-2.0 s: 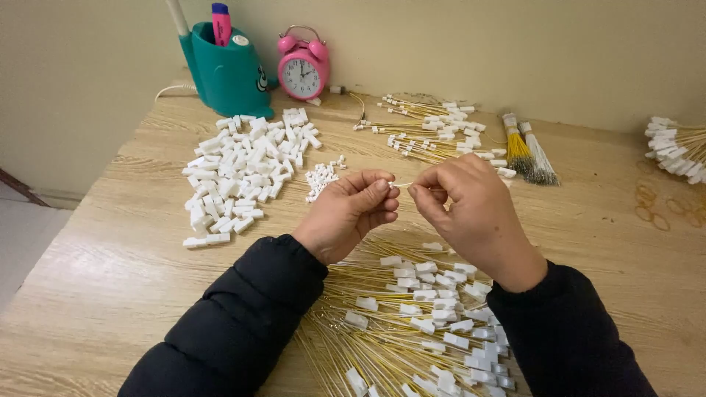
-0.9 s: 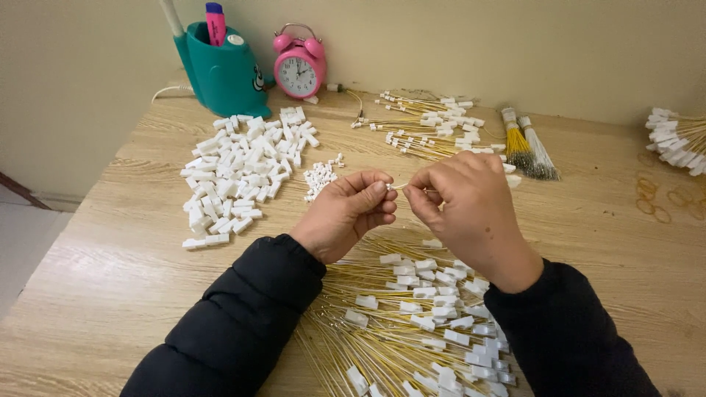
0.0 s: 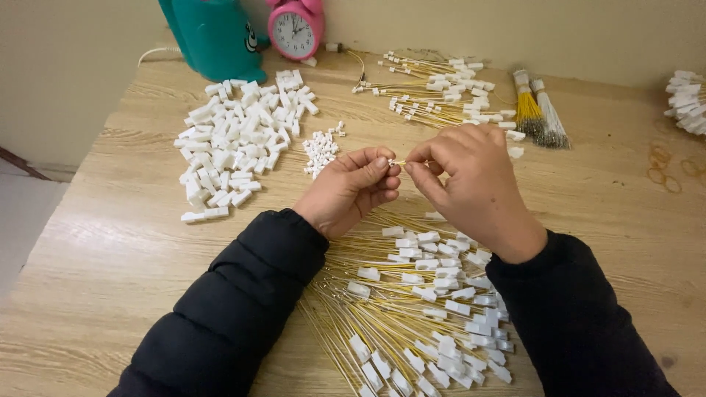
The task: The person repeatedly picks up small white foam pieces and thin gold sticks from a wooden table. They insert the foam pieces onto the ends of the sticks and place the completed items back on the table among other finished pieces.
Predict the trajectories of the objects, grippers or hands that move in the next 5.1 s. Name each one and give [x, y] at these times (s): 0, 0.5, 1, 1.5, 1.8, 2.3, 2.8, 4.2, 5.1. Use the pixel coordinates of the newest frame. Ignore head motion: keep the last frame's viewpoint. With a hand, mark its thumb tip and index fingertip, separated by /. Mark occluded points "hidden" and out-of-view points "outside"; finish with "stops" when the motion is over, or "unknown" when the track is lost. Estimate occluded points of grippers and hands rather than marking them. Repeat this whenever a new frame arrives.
gold wire pair with white end block: [443, 164] [444, 165] [445, 163] [446, 160] [445, 160] [451, 153] [453, 157] [408, 117] [408, 117]
gold wire pair with white end block: hidden hidden hidden hidden hidden hidden hidden [472, 197] [426, 160]
left hand: [386, 159]/[392, 157] [385, 162]/[393, 158] [384, 160]/[392, 157] [385, 159]/[392, 155] [385, 161]/[389, 150] [385, 163]/[384, 147] [388, 165]/[382, 149] [393, 172]/[389, 140] [372, 147]/[382, 151]
right hand: [409, 162]/[413, 168] [410, 163]/[415, 172] [411, 163]/[416, 171] [412, 159]/[413, 165] [414, 162]/[414, 167] [415, 160]/[413, 165] [410, 168]/[412, 167] [499, 218]/[510, 216] [468, 175]/[473, 167]

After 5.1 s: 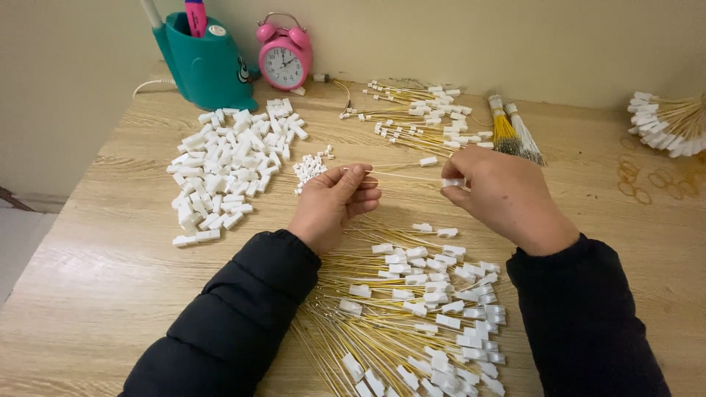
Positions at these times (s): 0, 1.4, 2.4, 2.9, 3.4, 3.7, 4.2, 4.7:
gold wire pair with white end block: [410, 178] [439, 157] [436, 169] [437, 167] [437, 171] [437, 169] [434, 171] [440, 167]
left hand: [359, 166]/[368, 171] [335, 155]/[331, 157] [375, 168]/[387, 155] [371, 166]/[390, 159] [372, 166]/[390, 161] [375, 170]/[392, 165] [372, 165]/[377, 151] [366, 163]/[368, 145]
right hand: [450, 191]/[454, 182] [412, 159]/[407, 158] [407, 168]/[403, 162] [408, 167]/[406, 162] [405, 174]/[402, 171] [406, 170]/[401, 167] [404, 171]/[403, 170] [412, 166]/[410, 162]

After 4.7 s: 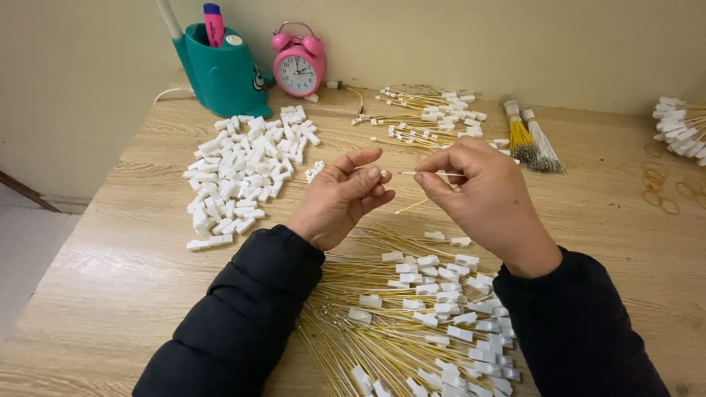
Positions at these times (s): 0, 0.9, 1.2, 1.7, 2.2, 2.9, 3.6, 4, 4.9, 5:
gold wire pair with white end block: [451, 175] [447, 180] [446, 181] [444, 183] [440, 185] [441, 183] [440, 181] [440, 180] [428, 174] [420, 171]
small white connector piece: [384, 173] [386, 179] [387, 181] [387, 180] [389, 181] [383, 177] [386, 179] [386, 177] [380, 173] [370, 171]
left hand: [376, 171]/[378, 153] [381, 174]/[391, 171] [381, 175]/[392, 174] [380, 175]/[390, 171] [383, 177]/[391, 173] [376, 174]/[384, 173] [378, 176]/[387, 173] [379, 175]/[387, 174] [373, 171]/[379, 167] [361, 169]/[367, 165]
right hand: [422, 174]/[420, 170] [414, 179]/[409, 175] [413, 179]/[409, 178] [411, 181]/[407, 183] [406, 183]/[406, 183] [402, 187]/[407, 194] [411, 179]/[415, 193] [403, 178]/[414, 191] [409, 181]/[405, 174] [430, 180]/[422, 170]

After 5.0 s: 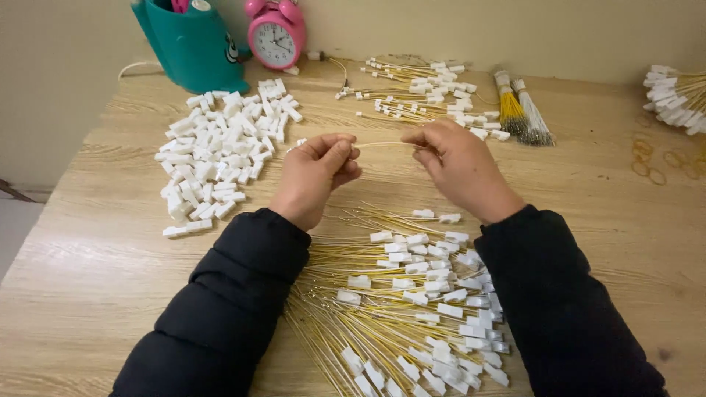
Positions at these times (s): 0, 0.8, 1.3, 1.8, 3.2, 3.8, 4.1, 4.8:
gold wire pair with white end block: [406, 143] [391, 145] stops
gold wire pair with white end block: [390, 212] [390, 210] [407, 167] [420, 149] [423, 150] [420, 184] [422, 189] [435, 168]
small white connector piece: [354, 146] [366, 137] stops
left hand: [345, 144]/[351, 140] [364, 160]/[365, 141] [361, 144]/[382, 155] [378, 168]/[388, 177] [373, 164]/[372, 176] [375, 173]/[376, 168] [379, 182]/[381, 168] [335, 165]/[334, 152]
right hand: [418, 154]/[410, 144] [420, 221]/[428, 217] [444, 170]/[450, 167] [460, 146]/[465, 137] [473, 154]/[466, 137] [386, 177]/[385, 179] [391, 182]/[385, 188] [406, 150]/[404, 154]

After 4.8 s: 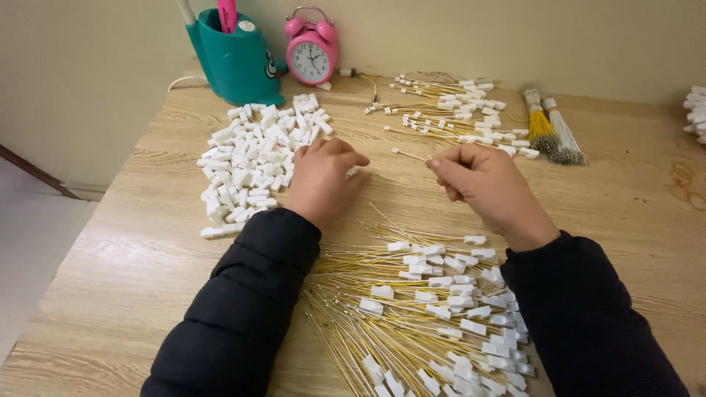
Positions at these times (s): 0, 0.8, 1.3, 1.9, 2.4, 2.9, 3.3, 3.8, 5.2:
small white connector piece: hidden hidden [381, 155] [405, 160] [410, 166] stops
left hand: [364, 176]/[363, 164] [364, 176]/[364, 173] [382, 159]/[379, 152] [396, 158]/[406, 152] [402, 166]/[409, 164] [401, 165]/[409, 167] [404, 166]/[411, 170] [405, 167]/[411, 171] [400, 164]/[407, 170]
right hand: [436, 164]/[433, 168] [424, 177]/[419, 178] [428, 176]/[422, 170] [434, 166]/[424, 167] [435, 169]/[431, 172] [436, 170]/[431, 173] [437, 171]/[434, 173] [432, 170]/[431, 177] [427, 173]/[428, 176]

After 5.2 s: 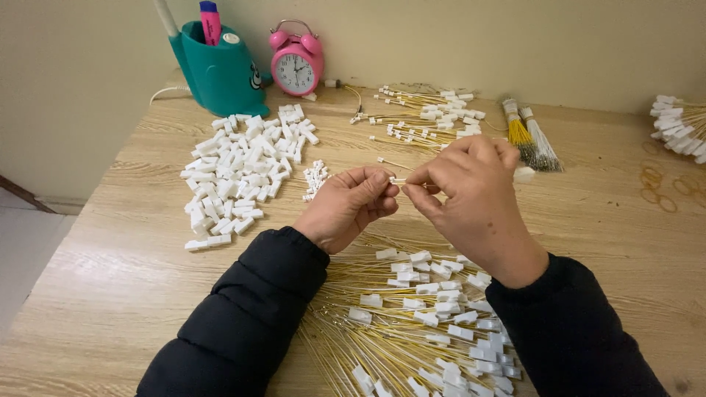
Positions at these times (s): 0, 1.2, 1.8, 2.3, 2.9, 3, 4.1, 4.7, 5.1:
gold wire pair with white end block: [452, 181] [460, 182] [436, 183] stops
gold wire pair with white end block: [425, 245] [425, 245] [425, 245] [441, 225] [453, 190] [453, 189] [450, 192] [442, 209] [443, 201]
small white connector piece: [393, 180] [397, 183] [399, 166] stops
left hand: [383, 173]/[390, 179] [388, 179]/[394, 183] [399, 200]/[401, 187] [394, 236]/[399, 217] [399, 198]/[408, 193] [396, 196]/[405, 193] [394, 196]/[396, 203] [401, 201]/[400, 183] [349, 195]/[350, 186]
right hand: [410, 182]/[410, 185] [407, 180]/[412, 187] [431, 212]/[432, 211] [473, 225]/[475, 219] [488, 189]/[487, 193] [490, 189]/[490, 196] [484, 191]/[479, 186] [411, 199]/[408, 201] [414, 191]/[416, 199]

